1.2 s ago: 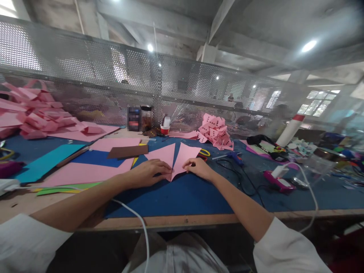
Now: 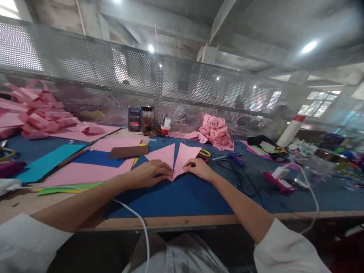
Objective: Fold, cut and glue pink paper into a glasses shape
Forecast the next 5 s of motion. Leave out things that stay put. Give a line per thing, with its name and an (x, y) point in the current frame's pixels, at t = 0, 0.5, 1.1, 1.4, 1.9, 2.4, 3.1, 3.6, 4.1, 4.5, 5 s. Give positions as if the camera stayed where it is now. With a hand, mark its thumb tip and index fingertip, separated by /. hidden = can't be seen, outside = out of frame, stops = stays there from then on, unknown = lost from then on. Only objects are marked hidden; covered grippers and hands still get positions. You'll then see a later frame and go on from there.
pink paper triangle: (184, 158) (184, 157) (184, 157) (184, 157) (186, 145) (172, 144) (167, 146) (174, 158) (176, 158) (175, 158) (177, 155)
pink paper triangle: (164, 156) (164, 156) (164, 156) (163, 156) (158, 150) stops
left hand: (168, 177)/(175, 177) (165, 178)/(175, 178) (166, 178)/(173, 181) (165, 178)/(173, 179) (168, 170)/(172, 165) (169, 164)/(171, 164) (161, 153)/(163, 149) (167, 162)/(168, 158) unknown
right hand: (185, 169)/(183, 169) (185, 168)/(183, 168) (185, 170)/(183, 169) (185, 168)/(183, 169) (186, 162)/(182, 163) (178, 171)/(172, 171) (201, 156)/(201, 153) (194, 142)/(189, 146) (190, 150)/(189, 152) stops

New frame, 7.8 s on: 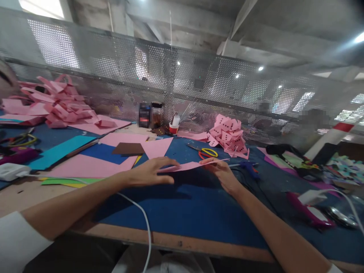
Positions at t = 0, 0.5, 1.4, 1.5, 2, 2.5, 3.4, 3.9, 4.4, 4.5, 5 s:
pink paper triangle: (191, 165) (192, 173) (189, 177) (189, 177) (189, 178) (189, 177) (190, 176) stops
left hand: (173, 178)/(179, 165) (171, 175)/(172, 177) (176, 188)/(173, 188) (176, 189)/(173, 188) (177, 187)/(172, 187) (177, 185)/(172, 186) (183, 187)/(179, 187) (182, 186)/(180, 187) unknown
right hand: (205, 164)/(202, 163) (220, 153)/(217, 151) (197, 191)/(198, 191) (197, 192)/(198, 191) (197, 191)/(200, 191) (194, 192)/(196, 190) (193, 191)/(195, 189) (192, 192)/(195, 190) (193, 192)/(196, 191) (195, 192)/(196, 190) (203, 193)/(202, 192)

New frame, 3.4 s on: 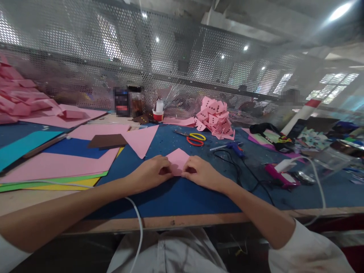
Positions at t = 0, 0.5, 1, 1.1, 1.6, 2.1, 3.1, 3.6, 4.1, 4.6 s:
right hand: (182, 175)/(184, 174) (181, 176)/(184, 174) (182, 176)/(185, 175) (184, 176)/(186, 174) (192, 176)/(191, 175) (199, 175)/(198, 175) (214, 175)/(212, 175) (202, 162)/(201, 161) (184, 175)/(185, 174) (184, 176)/(185, 175)

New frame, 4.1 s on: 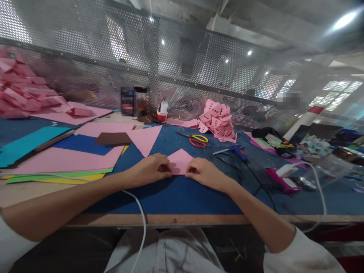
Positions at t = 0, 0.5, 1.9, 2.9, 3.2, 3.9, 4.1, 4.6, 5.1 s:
left hand: (171, 174)/(169, 173) (165, 174)/(162, 174) (150, 176)/(149, 174) (174, 171)/(170, 173) (173, 171)/(169, 173) (174, 171)/(175, 172) (176, 174)/(182, 176) stops
right hand: (187, 175)/(188, 174) (187, 176)/(187, 175) (186, 175)/(188, 175) (184, 174)/(186, 174) (184, 175)/(186, 174) (185, 174)/(188, 174) (185, 174)/(188, 174) (189, 175)/(191, 175) (197, 176)/(197, 175)

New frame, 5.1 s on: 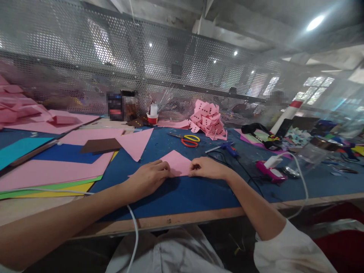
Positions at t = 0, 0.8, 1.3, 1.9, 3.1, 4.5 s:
right hand: (189, 175)/(191, 174) (199, 175)/(199, 175) (204, 175)/(204, 175) (208, 175)/(209, 175) (211, 175)/(212, 175) (211, 163)/(208, 163)

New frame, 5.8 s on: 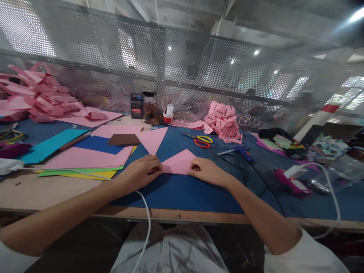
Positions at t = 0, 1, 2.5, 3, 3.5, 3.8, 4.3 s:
left hand: (162, 170)/(161, 172) (154, 171)/(153, 172) (159, 171)/(158, 171) (160, 169)/(158, 171) (173, 170)/(169, 172) stops
right hand: (188, 173)/(191, 173) (188, 173)/(191, 173) (175, 172)/(177, 173) (174, 171)/(178, 172) (177, 171)/(179, 172) (177, 173)/(179, 172) (183, 172)/(185, 172)

